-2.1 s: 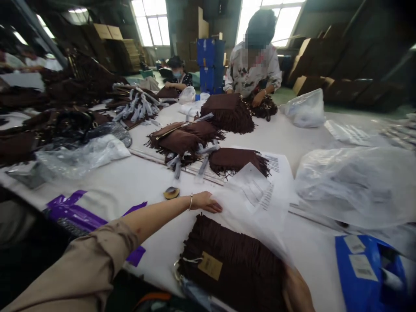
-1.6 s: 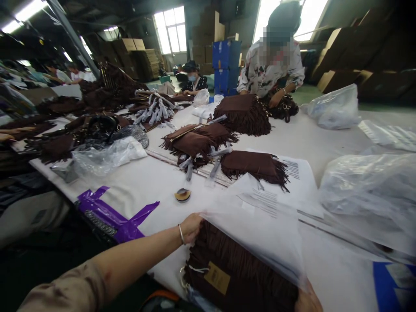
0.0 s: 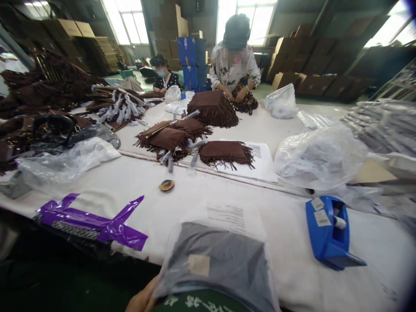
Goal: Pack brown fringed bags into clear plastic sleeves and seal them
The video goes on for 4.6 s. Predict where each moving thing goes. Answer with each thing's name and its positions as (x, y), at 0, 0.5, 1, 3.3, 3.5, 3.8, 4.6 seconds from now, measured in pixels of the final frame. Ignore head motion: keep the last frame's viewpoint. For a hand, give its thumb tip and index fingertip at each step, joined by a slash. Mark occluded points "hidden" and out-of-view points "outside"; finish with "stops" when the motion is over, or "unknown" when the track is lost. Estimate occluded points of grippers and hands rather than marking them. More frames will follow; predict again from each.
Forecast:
brown fringed bag with tan tag: hidden (238, 232) (238, 201) (233, 200) stops
clear plastic sleeve: hidden (233, 226) (233, 212) (229, 206) (227, 216) (231, 223) (233, 218)

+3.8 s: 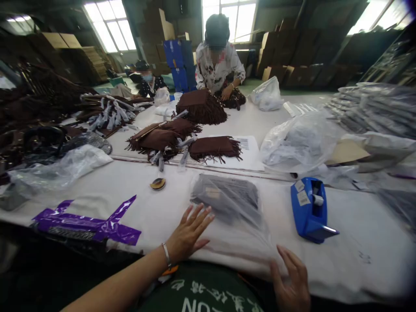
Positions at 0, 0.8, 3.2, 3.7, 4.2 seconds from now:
clear plastic sleeve: (226, 217) (229, 212) (226, 197) stops
small white packet: hidden hidden hidden (287, 147) (220, 226)
left hand: (205, 237)/(215, 222) (173, 234)/(192, 223) unknown
right hand: (272, 265)/(276, 253) (227, 218)/(214, 210) (303, 142)/(306, 145) (294, 139)/(295, 141) (215, 222)/(214, 219)

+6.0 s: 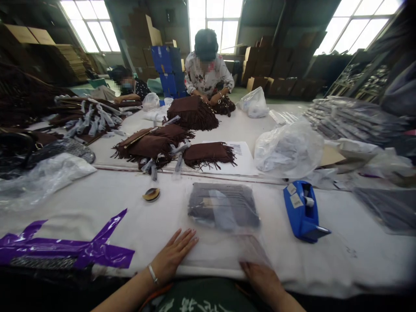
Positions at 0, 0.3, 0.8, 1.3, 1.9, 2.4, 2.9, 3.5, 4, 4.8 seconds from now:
brown fringed bag with tan tag: (223, 205) (223, 205) (223, 205) (221, 224) (231, 225) (208, 206) (233, 225) (226, 232) (214, 231) (211, 227)
clear plastic sleeve: (223, 224) (220, 222) (220, 223) (220, 229) (230, 229) (207, 207) (232, 228) (226, 236) (215, 233) (211, 230)
left hand: (178, 252)/(198, 240) (177, 255)/(202, 238) (167, 261)/(193, 241) (178, 221)/(179, 226) (181, 228)/(179, 235) (176, 230)/(181, 228) (189, 222)/(190, 210) (215, 229)/(210, 227) (215, 222)/(212, 224) (216, 223)/(211, 223)

